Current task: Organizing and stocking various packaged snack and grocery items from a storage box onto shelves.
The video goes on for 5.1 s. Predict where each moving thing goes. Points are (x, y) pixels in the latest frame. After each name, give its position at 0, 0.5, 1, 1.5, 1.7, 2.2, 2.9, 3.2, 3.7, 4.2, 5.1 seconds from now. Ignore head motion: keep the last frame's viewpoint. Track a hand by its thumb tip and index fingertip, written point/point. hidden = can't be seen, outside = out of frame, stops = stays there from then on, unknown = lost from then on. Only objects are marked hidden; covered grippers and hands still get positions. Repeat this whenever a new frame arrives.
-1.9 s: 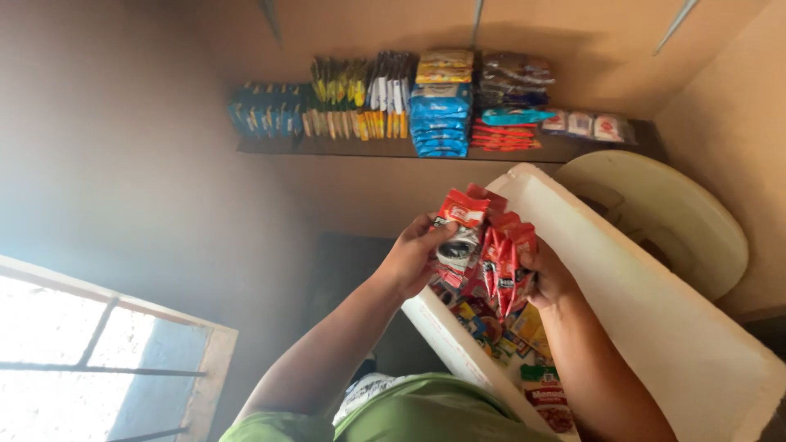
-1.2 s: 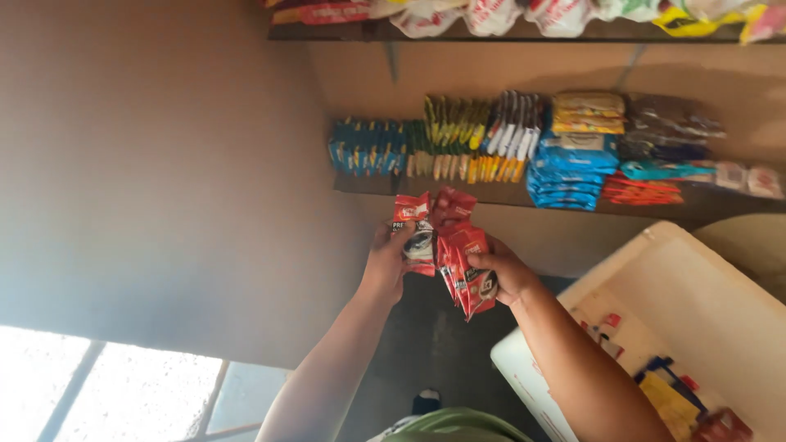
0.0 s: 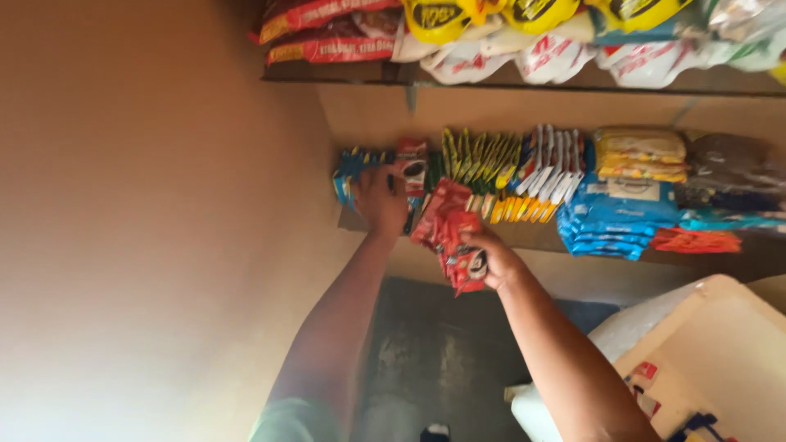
bunch of red coffee sachets: (459, 246) (460, 237) (435, 225) (425, 216) (417, 219) (409, 184) (384, 164) (371, 168) (387, 158) (387, 158) hidden
red coffee sachet: hidden (424, 199) (377, 168) (378, 175) (378, 175) (378, 175) hidden hidden hidden hidden hidden
left hand: (399, 177)/(398, 173) (410, 215)/(417, 213) (389, 183)/(365, 176) (387, 203)/(384, 200) (411, 237)/(400, 220) (353, 184)/(344, 181) (377, 206)/(368, 176) (375, 202)/(374, 182) (383, 205)/(377, 181) (549, 258)/(551, 254) (605, 432)/(604, 429)
right hand: (464, 233)/(451, 219) (469, 223)/(448, 208) (440, 206)/(431, 199) (427, 197)/(428, 188) (422, 203)/(426, 191) (421, 189)/(443, 154) (398, 163)/(407, 158) (389, 174)/(388, 168) (413, 193)/(410, 178) (558, 266)/(561, 256) outside

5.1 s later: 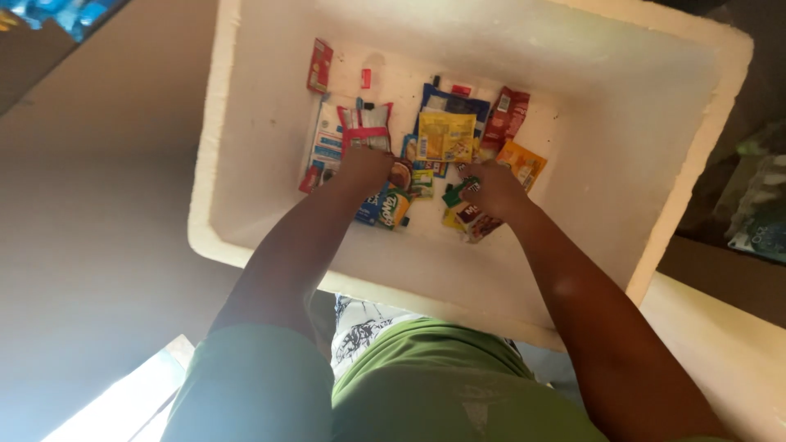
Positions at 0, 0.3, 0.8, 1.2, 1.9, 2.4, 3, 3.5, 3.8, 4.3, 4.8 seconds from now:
red coffee sachet: (314, 179) (314, 179) (314, 179) (314, 179) (338, 179) (356, 180) (393, 143) (392, 122) (367, 43) hidden outside
red coffee sachet: (506, 118) (506, 118) (506, 118) (506, 118) (506, 118) (506, 118) (506, 118) (487, 89) (427, 69) hidden outside
green and brown Menudo mix packet: (473, 214) (469, 210) (457, 193) (447, 211) (443, 206) (444, 196) (440, 189) (440, 189) (440, 189) hidden hidden
green and orange Tang sachet: (393, 207) (393, 207) (396, 199) (406, 197) (406, 197) (406, 197) (406, 197) (406, 197) (406, 197) hidden hidden
silver pouch with pink trim: (365, 126) (365, 126) (365, 126) (372, 132) (382, 115) (382, 115) (382, 115) (382, 115) hidden hidden hidden
left hand: (381, 175)/(385, 170) (382, 186)/(389, 177) (390, 201)/(397, 191) (370, 160)/(367, 140) (347, 197)/(360, 177) (367, 174)/(369, 175) (372, 132)/(369, 122) (373, 125)/(363, 117) (351, 102)/(324, 68) (221, 170)/(214, 153) outside
right hand: (462, 196)/(461, 172) (478, 200)/(462, 175) (467, 200)/(461, 190) (464, 217)/(456, 194) (445, 195)/(436, 173) (420, 188)/(419, 173) (464, 125)/(468, 111) (482, 110)/(498, 94) (459, 76)/(454, 46) (227, 167)/(202, 26) outside

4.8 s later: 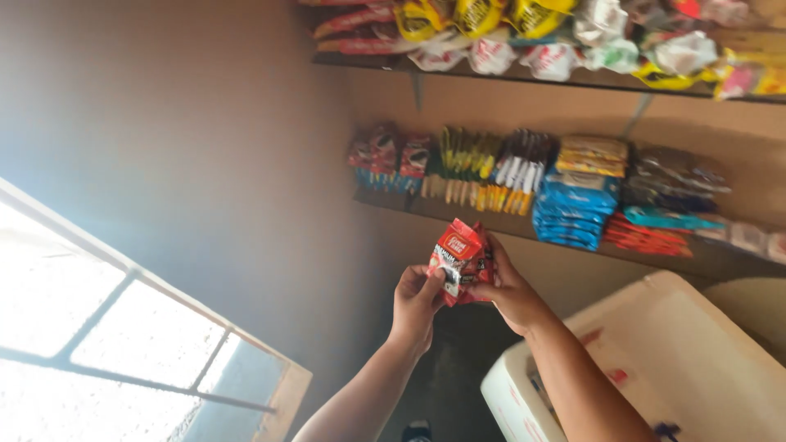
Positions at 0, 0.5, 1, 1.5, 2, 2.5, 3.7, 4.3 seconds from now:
red coffee sachet: (453, 258) (334, 161) (339, 141) (326, 130) (326, 130) (326, 130) hidden hidden
red coffee sachet: (478, 270) (391, 163) (384, 145) (373, 137) (373, 137) (373, 137) hidden hidden
left hand: (438, 269)/(436, 271) (352, 187)/(353, 188) (359, 171)/(353, 165) (355, 174)/(337, 169) (386, 186)/(380, 181) (499, 235)/(500, 241) outside outside
right hand: (470, 290)/(482, 228) (414, 179)/(423, 176) (403, 169)/(414, 171) (397, 173)/(414, 160) (413, 194)/(421, 187) (510, 244)/(505, 245) outside outside

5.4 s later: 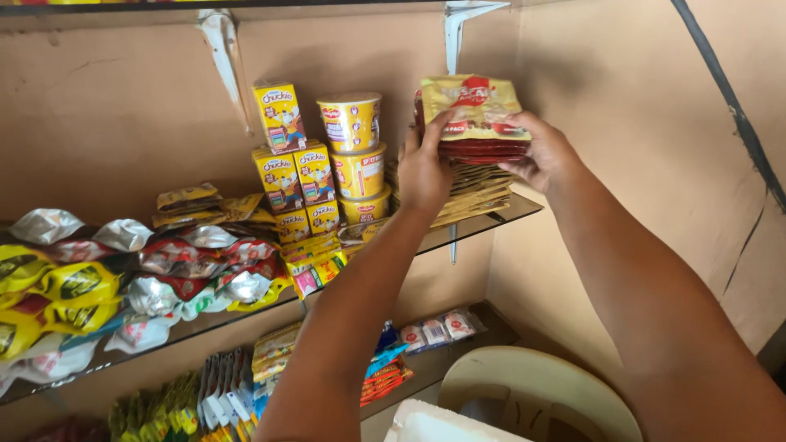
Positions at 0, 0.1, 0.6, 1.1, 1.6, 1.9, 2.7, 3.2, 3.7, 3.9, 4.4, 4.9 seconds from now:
stack of yellow and maroon Nescafe packs: (472, 117) (479, 112) (551, 139) (608, 381) outside outside outside outside outside stops
left hand: (438, 159)/(447, 110) (440, 158)/(451, 108) (469, 183)/(498, 133) (526, 438)/(533, 385) outside outside outside outside (479, 410)/(477, 403) (490, 362)/(486, 346) (482, 199)/(480, 162) (476, 166)/(451, 136)
right hand: (511, 117)/(504, 121) (518, 116)/(511, 119) (621, 134)/(593, 105) (655, 374)/(609, 329) outside outside outside outside (487, 419)/(481, 412) (504, 363)/(499, 356) (542, 194)/(533, 188) (521, 145)/(510, 140)

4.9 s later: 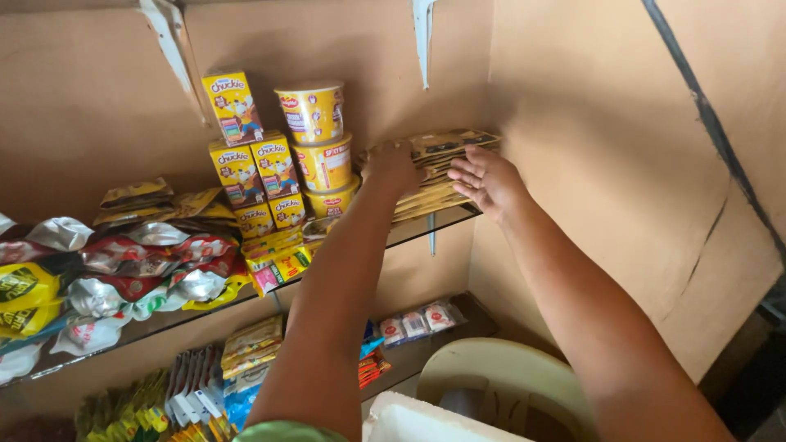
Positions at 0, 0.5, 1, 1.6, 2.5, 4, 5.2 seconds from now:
stack of gold twin-pack coffee sachets: (436, 147) (442, 147) (450, 147) (461, 127) (475, 345) outside hidden
left hand: (430, 174)/(406, 144) (424, 157)/(419, 146) (432, 166)/(427, 151) (439, 183)/(430, 148) (402, 341)/(414, 304) outside (410, 202)/(416, 181)
right hand: (474, 153)/(467, 149) (483, 147)/(478, 148) (488, 128)/(488, 141) (486, 133)/(502, 126) (551, 344)/(566, 289) outside (451, 211)/(448, 206)

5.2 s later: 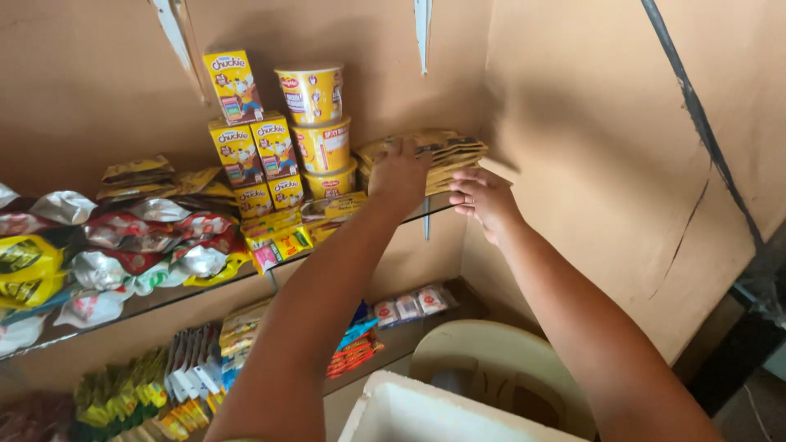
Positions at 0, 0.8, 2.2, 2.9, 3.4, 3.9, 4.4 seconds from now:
stack of gold twin-pack coffee sachets: (436, 150) (460, 141) (476, 211) (511, 268) (502, 422) outside outside
left hand: (421, 176)/(427, 156) (426, 147)/(425, 143) (435, 155)/(422, 159) (444, 301)/(470, 289) (451, 403)/(456, 404) outside (429, 434)/(433, 426)
right hand: (458, 185)/(455, 180) (483, 145)/(465, 155) (502, 189)/(497, 184) (539, 267)/(525, 247) outside outside outside

